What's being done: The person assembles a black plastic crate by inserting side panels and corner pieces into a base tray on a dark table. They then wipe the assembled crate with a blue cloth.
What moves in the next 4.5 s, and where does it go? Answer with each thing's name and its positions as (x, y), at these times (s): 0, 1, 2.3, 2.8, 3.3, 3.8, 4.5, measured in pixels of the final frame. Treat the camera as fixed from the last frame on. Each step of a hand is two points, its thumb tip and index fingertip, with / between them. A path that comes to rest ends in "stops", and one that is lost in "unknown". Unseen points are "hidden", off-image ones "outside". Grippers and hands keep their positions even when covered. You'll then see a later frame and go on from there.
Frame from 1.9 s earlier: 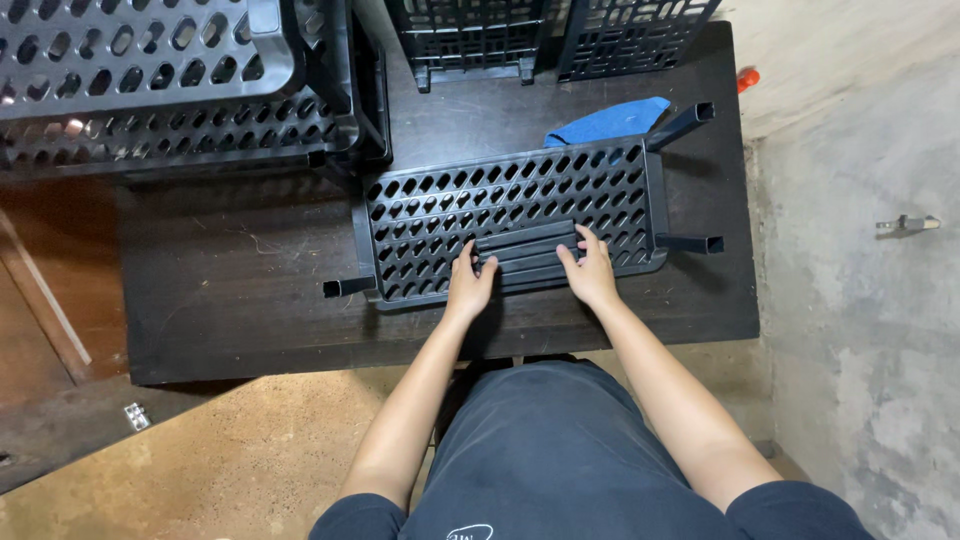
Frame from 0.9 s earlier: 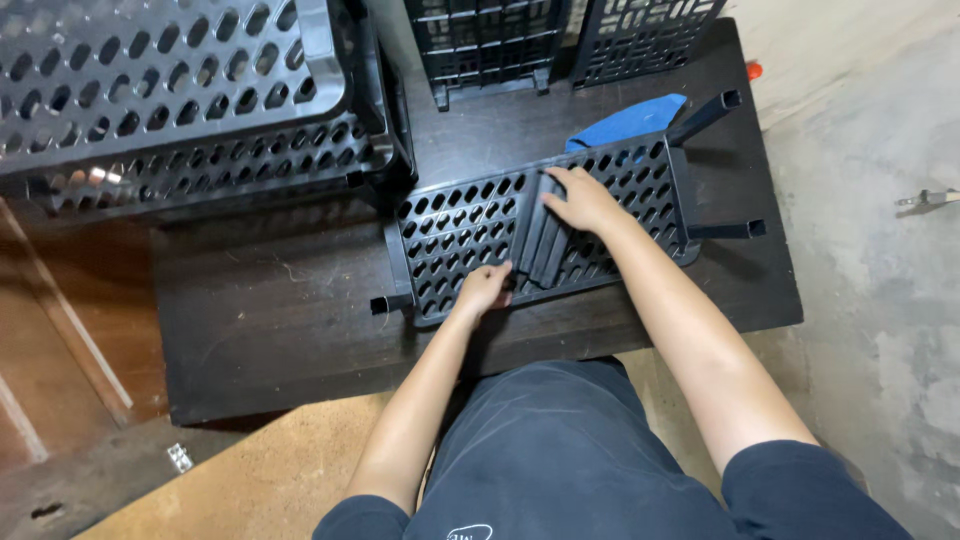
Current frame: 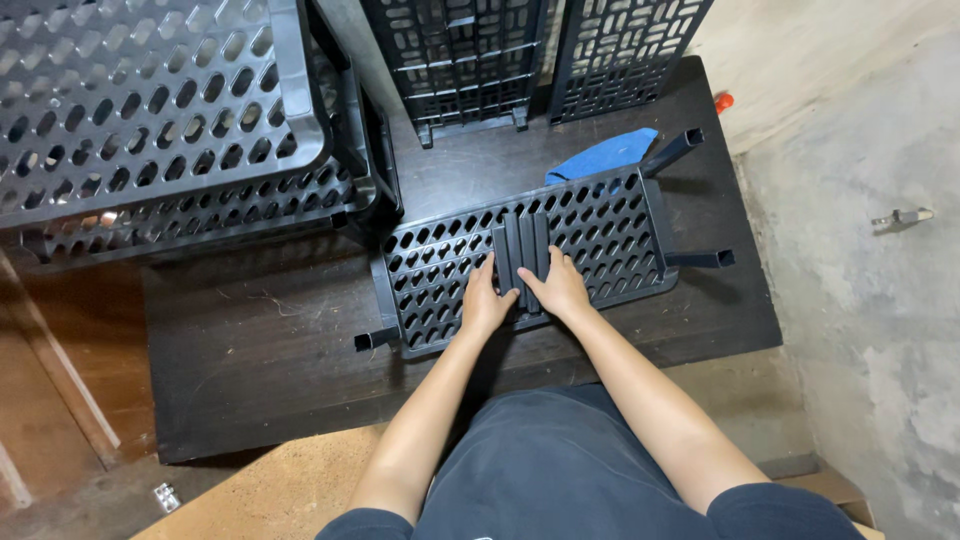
bunch of black plastic posts: (522, 255) (528, 264) (258, 295) (330, 308) (333, 313) stops
left hand: (517, 294)/(490, 252) (519, 279)/(499, 251) (277, 319)/(259, 290) (333, 333)/(305, 315) (338, 336)/(310, 317) (331, 331)/(307, 313) (334, 333)/(304, 309)
right hand: (523, 273)/(555, 246) (531, 269)/(532, 262) (263, 300)/(275, 282) (340, 314)/(359, 296) (347, 316)/(368, 297) (347, 306)/(367, 287) (346, 315)/(367, 285)

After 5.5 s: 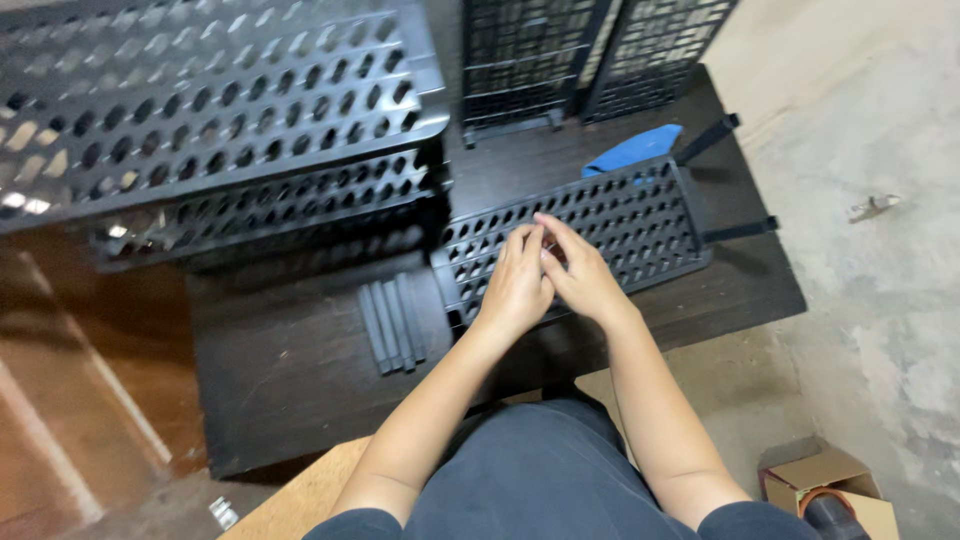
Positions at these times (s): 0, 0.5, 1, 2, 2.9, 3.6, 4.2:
black square plastic post: (739, 231) (739, 231) (721, 239) (717, 246) (725, 218) (627, 230) (616, 232)
left hand: (544, 271)/(538, 226) (630, 282)/(622, 250) (636, 292)/(642, 275) (695, 268)/(697, 216) (689, 270)/(698, 220) (638, 254)/(618, 237) (634, 249)/(614, 226)
right hand: (538, 255)/(538, 217) (660, 253)/(668, 248) (694, 246)/(705, 231) (691, 248)/(699, 238) (710, 251)/(731, 233) (640, 271)/(640, 247) (681, 210)/(689, 203)

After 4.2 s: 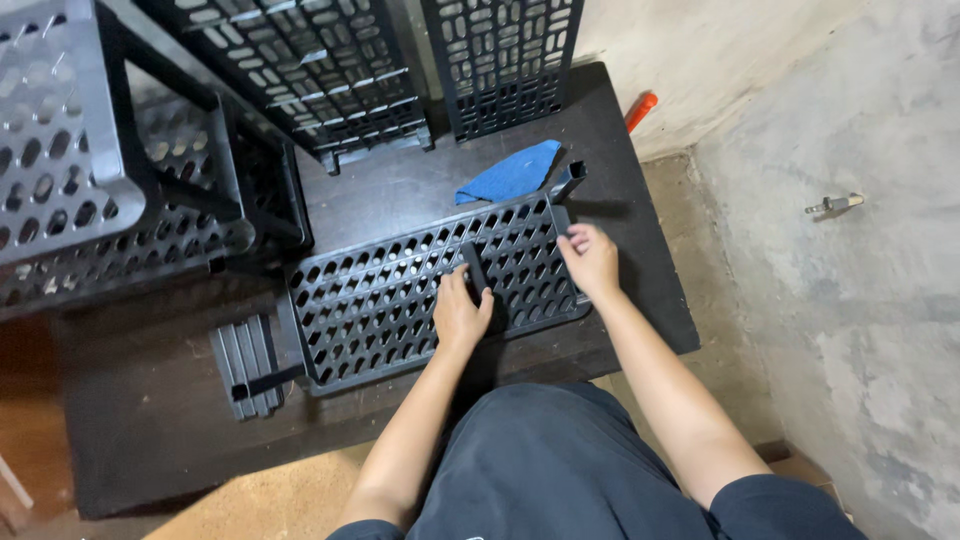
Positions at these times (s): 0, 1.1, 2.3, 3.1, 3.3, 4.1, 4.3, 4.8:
black square plastic post: (474, 270) (475, 260) (410, 302) (336, 321) stops
black square plastic post: (566, 181) (563, 176) (412, 302) (349, 320) (349, 320) (349, 320) (349, 320) (364, 309)
black square plastic post: (267, 382) (267, 382) (267, 382) (269, 380) (269, 379) (318, 329) (313, 321) (342, 322)
left hand: (491, 290)/(469, 265) (544, 245)/(525, 197) (420, 338)/(400, 302) (234, 366)/(234, 345) (221, 371)/(232, 349) (297, 370)/(285, 338) (320, 342)/(312, 319) (358, 335)/(344, 310)
right hand: (556, 240)/(568, 230) (540, 224)/(562, 200) (426, 327)/(435, 296) (308, 374)/(299, 347) (292, 390)/(278, 359) (326, 364)/(338, 323) (337, 355)/(350, 315) (381, 322)/(392, 299)

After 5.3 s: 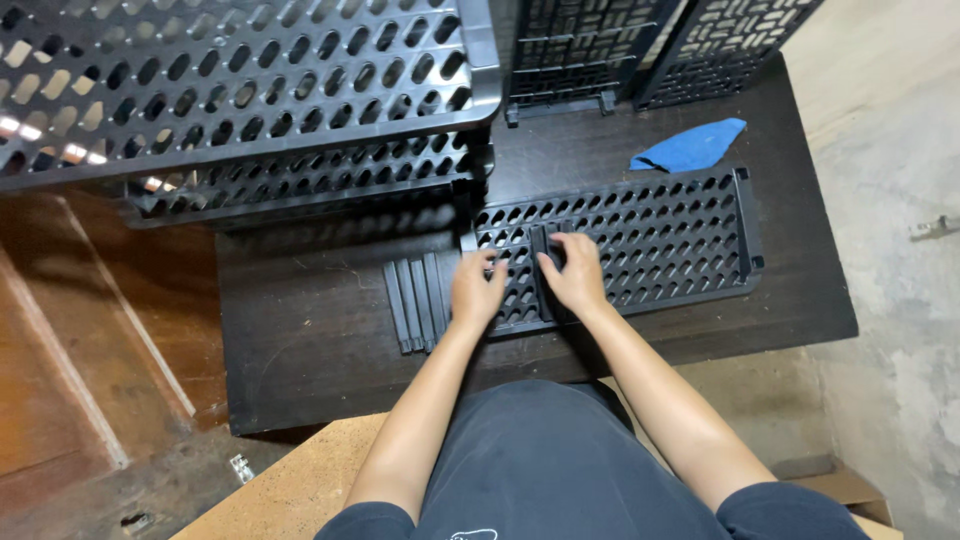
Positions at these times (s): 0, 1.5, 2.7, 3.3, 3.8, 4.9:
black square plastic post: (552, 258) (563, 272) (556, 274) (561, 278) (536, 267) (411, 283)
black square plastic post: (567, 247) (577, 271) (569, 274) (574, 278) (550, 268) (425, 280)
black square plastic post: (540, 262) (549, 273) (542, 272) (546, 277) (521, 265) (396, 287)
black square plastic post: (463, 206) (592, 218) (585, 272) (588, 277) (564, 266) (437, 274)
left hand: (504, 267)/(492, 252) (540, 273)/(524, 243) (557, 298)/(531, 270) (555, 294)/(537, 269) (528, 289)/(507, 255) (415, 306)/(385, 292)
right hand: (541, 258)/(554, 238) (584, 260)/(605, 228) (574, 289)/(589, 273) (578, 289)/(576, 282) (550, 283)/(546, 272) (431, 302)/(449, 262)

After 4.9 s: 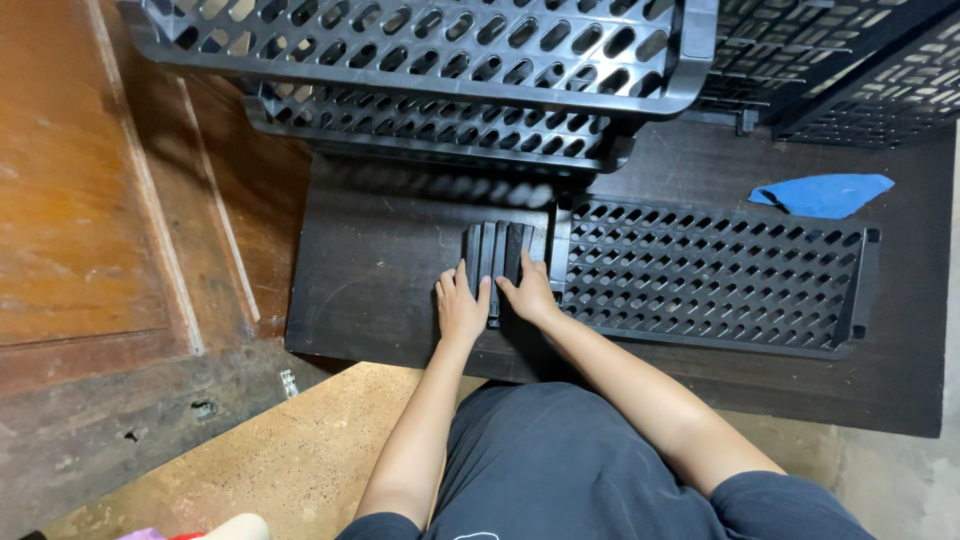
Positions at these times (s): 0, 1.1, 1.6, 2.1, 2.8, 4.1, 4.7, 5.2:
black perforated plastic tray: (711, 276) (711, 276) (711, 276) (711, 276) (761, 288) (871, 279) (859, 281) (785, 304)
left hand: (487, 281)/(460, 260) (495, 282)/(462, 258) (492, 277)/(465, 258) (566, 266)/(557, 235) (606, 273)/(597, 235) (587, 223)/(600, 230) (629, 231)/(629, 217) (604, 250)/(594, 252)
right hand: (499, 281)/(526, 246) (500, 279)/(533, 250) (506, 277)/(523, 253) (571, 274)/(592, 241) (717, 318)/(747, 284) outside outside (953, 304)/(955, 307)

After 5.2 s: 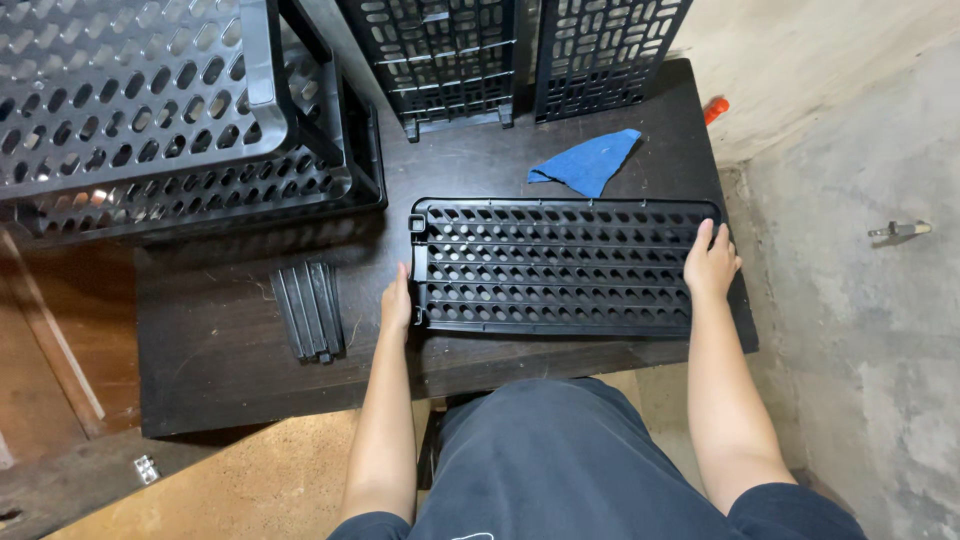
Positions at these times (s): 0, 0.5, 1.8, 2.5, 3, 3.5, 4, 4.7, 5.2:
black perforated plastic tray: (567, 267) (553, 280) (553, 280) (548, 274) (551, 276) (549, 273) (552, 277) stops
blue cloth: (588, 162) (588, 162) (489, 270) (516, 267) (464, 240) (560, 249) (627, 254) (479, 242) (450, 228)
left hand: (399, 266)/(409, 268) (418, 288)/(406, 279) (487, 299)/(435, 262) (493, 299)/(438, 259) stops
right hand: (707, 223)/(724, 224) (663, 230)/(704, 220) (482, 290)/(472, 274) (519, 286)/(501, 272) (456, 259)/(445, 243) (557, 267)/(544, 251) (622, 259)/(622, 248) (462, 254)/(469, 232) (441, 235)/(435, 224)

